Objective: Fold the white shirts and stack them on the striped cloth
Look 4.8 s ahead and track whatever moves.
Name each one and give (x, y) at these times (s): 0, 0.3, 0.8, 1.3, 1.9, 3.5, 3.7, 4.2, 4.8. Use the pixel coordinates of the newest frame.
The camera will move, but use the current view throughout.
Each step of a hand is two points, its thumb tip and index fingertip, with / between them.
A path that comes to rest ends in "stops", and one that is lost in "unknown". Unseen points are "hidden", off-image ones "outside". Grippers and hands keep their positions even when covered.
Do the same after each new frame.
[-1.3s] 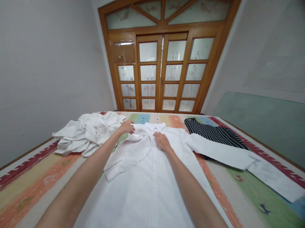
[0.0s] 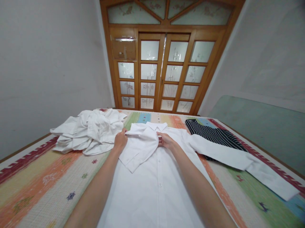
left hand: (124, 136)/(127, 132) (122, 137)/(127, 133) (124, 137)/(128, 135) (127, 130)/(127, 134) (128, 129)/(129, 131) (133, 137)/(133, 135) (133, 133)/(134, 130) (134, 127)/(135, 128) (129, 127)/(132, 123)
right hand: (155, 134)/(155, 136) (158, 134)/(159, 132) (164, 132)/(164, 129) (166, 134)/(166, 134) (167, 135)/(166, 133) (173, 129)/(176, 133) (174, 133)/(175, 136) (176, 132)/(177, 133) (180, 133)/(183, 129)

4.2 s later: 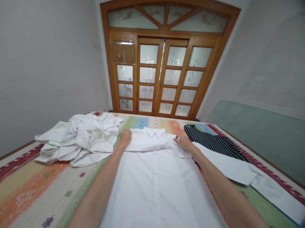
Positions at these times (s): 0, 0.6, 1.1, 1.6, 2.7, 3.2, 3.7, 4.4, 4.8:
left hand: (130, 133)/(131, 134) (124, 133)/(128, 129) (131, 138)/(132, 134) (140, 147)/(138, 141) (133, 150)/(134, 150) (122, 140)/(124, 140) (123, 135)/(126, 133) (125, 134)/(125, 135) (126, 130)/(124, 132)
right hand: (174, 139)/(175, 140) (178, 140)/(182, 135) (184, 145)/(184, 139) (166, 143)/(166, 139) (166, 143)/(169, 138) stops

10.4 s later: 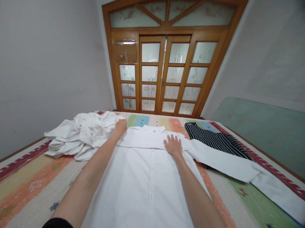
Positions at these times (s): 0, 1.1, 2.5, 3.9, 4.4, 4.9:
left hand: (124, 125)/(126, 123) (137, 142)/(135, 137) (137, 142)/(136, 137) (139, 143)/(135, 137) stops
right hand: (165, 141)/(168, 136) (166, 142)/(170, 137) (154, 136)/(155, 131) (140, 134)/(143, 129) (159, 141)/(161, 136) (194, 141)/(194, 139)

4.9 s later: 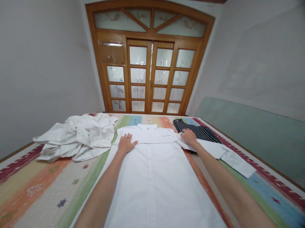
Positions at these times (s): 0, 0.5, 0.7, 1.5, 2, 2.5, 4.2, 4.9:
right hand: (181, 134)/(181, 132) (186, 136)/(186, 136) (188, 134)/(189, 136) (214, 140)/(215, 143) (176, 122)/(177, 121) (147, 131)/(145, 130) (181, 142)/(177, 140) (176, 134)/(174, 135)

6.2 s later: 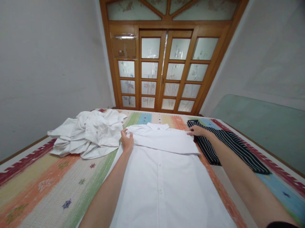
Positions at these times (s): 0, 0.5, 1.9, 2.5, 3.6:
left hand: (131, 134)/(127, 130) (130, 136)/(133, 134) (140, 140)/(140, 136) (131, 136)/(130, 137) (134, 138)/(135, 133)
right hand: (186, 135)/(192, 135) (187, 132)/(187, 134) (180, 138)/(185, 136) (180, 138)/(184, 136) (175, 140)/(176, 135)

